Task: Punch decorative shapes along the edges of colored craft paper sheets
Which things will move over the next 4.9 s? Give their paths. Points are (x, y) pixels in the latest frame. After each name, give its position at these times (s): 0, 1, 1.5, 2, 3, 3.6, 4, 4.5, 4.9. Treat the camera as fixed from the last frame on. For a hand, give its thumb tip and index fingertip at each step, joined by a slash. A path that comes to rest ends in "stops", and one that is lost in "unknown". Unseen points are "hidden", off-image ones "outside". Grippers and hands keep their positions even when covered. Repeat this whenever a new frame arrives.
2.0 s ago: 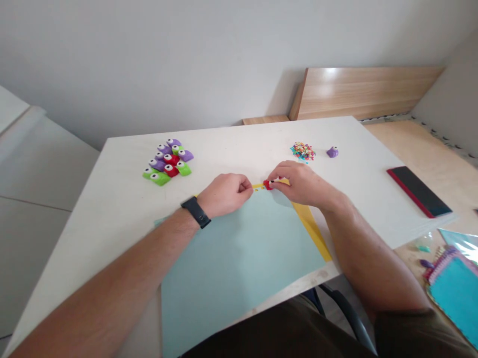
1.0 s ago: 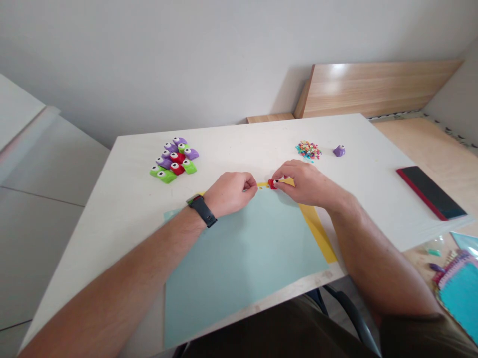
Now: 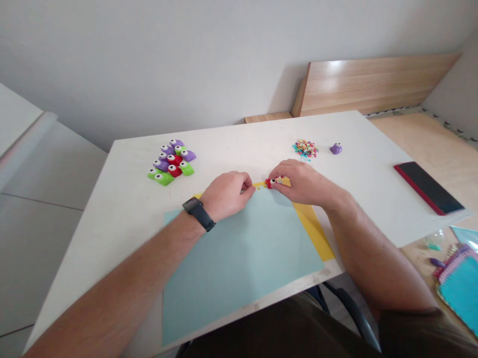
left hand: (254, 188)/(251, 191) (255, 188)/(252, 192) (255, 186)/(252, 189) (283, 150)/(275, 162) (296, 151)/(284, 168) (289, 156)/(281, 169) (288, 156)/(280, 170) (263, 177)/(258, 180) (257, 190)/(252, 192)
right hand: (276, 183)/(270, 182) (277, 183)/(270, 183) (277, 182)/(271, 180) (276, 176)/(282, 180) (278, 180)/(280, 181) (274, 184)/(279, 179) (274, 182)/(278, 182) (271, 181)/(275, 181) (273, 188)/(269, 184)

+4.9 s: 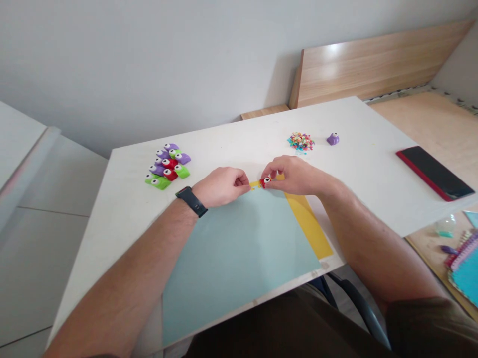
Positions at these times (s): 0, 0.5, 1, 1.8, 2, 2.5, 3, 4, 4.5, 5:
left hand: (251, 188)/(247, 190) (253, 188)/(248, 190) (252, 186)/(248, 190) (251, 184)/(247, 189) (251, 184)/(247, 189) (250, 184)/(247, 188) (254, 183)/(249, 186) (254, 169)/(248, 176) (284, 139)/(274, 153) (282, 149)/(276, 162)
right hand: (267, 185)/(263, 181) (267, 185)/(264, 182) (267, 185)/(265, 181) (268, 183)/(264, 180) (267, 182)/(264, 179) (267, 182)/(265, 179) (268, 182)/(264, 179) (267, 175)/(267, 172) (269, 174)/(275, 176) (273, 177)/(276, 177)

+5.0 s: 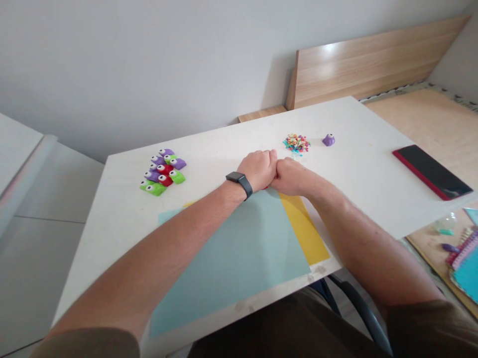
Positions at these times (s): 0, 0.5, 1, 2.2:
left hand: (276, 151)/(272, 165) (277, 154)/(272, 166) (275, 154)/(271, 166) (248, 189)/(250, 190)
right hand: (268, 180)/(272, 179) (269, 181)/(273, 178) (270, 181)/(272, 180) (262, 180)/(259, 179)

